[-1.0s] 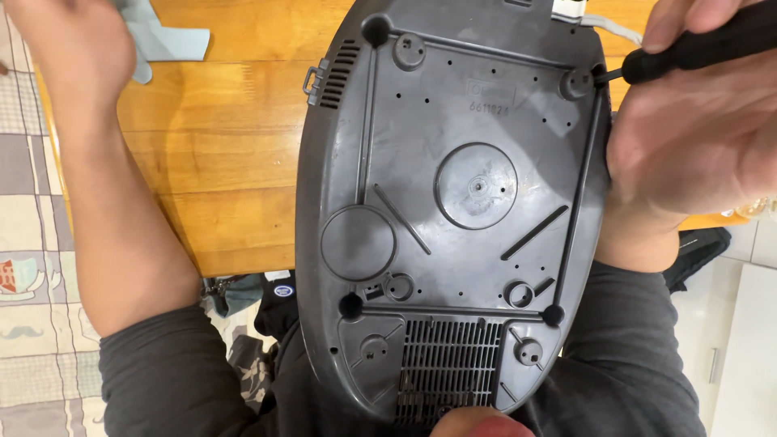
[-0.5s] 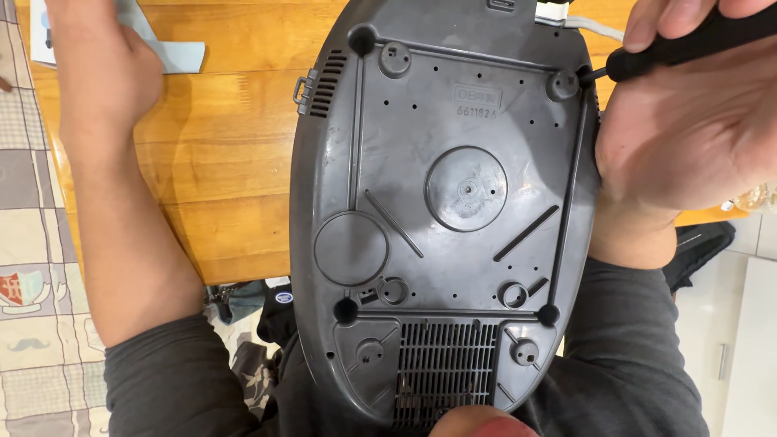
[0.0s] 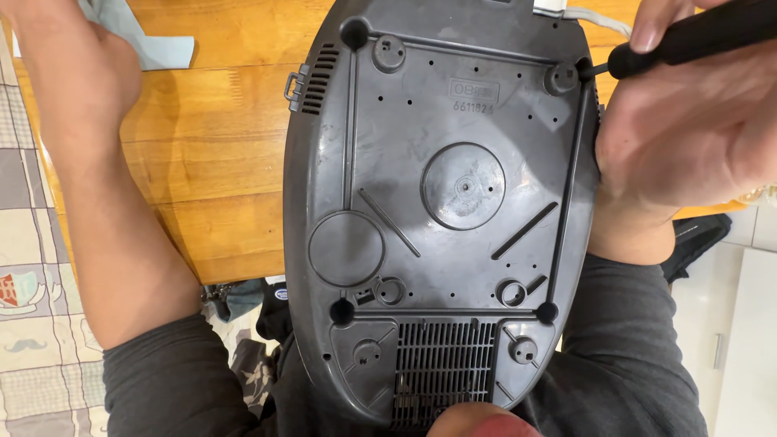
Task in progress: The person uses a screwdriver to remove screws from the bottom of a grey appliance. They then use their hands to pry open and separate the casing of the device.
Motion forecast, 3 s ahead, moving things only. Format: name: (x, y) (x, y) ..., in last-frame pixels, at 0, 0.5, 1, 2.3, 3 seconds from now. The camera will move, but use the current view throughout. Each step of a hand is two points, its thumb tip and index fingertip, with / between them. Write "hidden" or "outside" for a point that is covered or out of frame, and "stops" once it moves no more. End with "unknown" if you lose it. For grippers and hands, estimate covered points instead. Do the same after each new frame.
left hand: (68, 44)/outside (83, 67)/outside (86, 47)/(105, 9) (274, 55)/(281, 54) (277, 67)/(290, 67)
right hand: outside/(739, 24) outside outside/(744, 1) outside/(724, 19) outside/(729, 7)

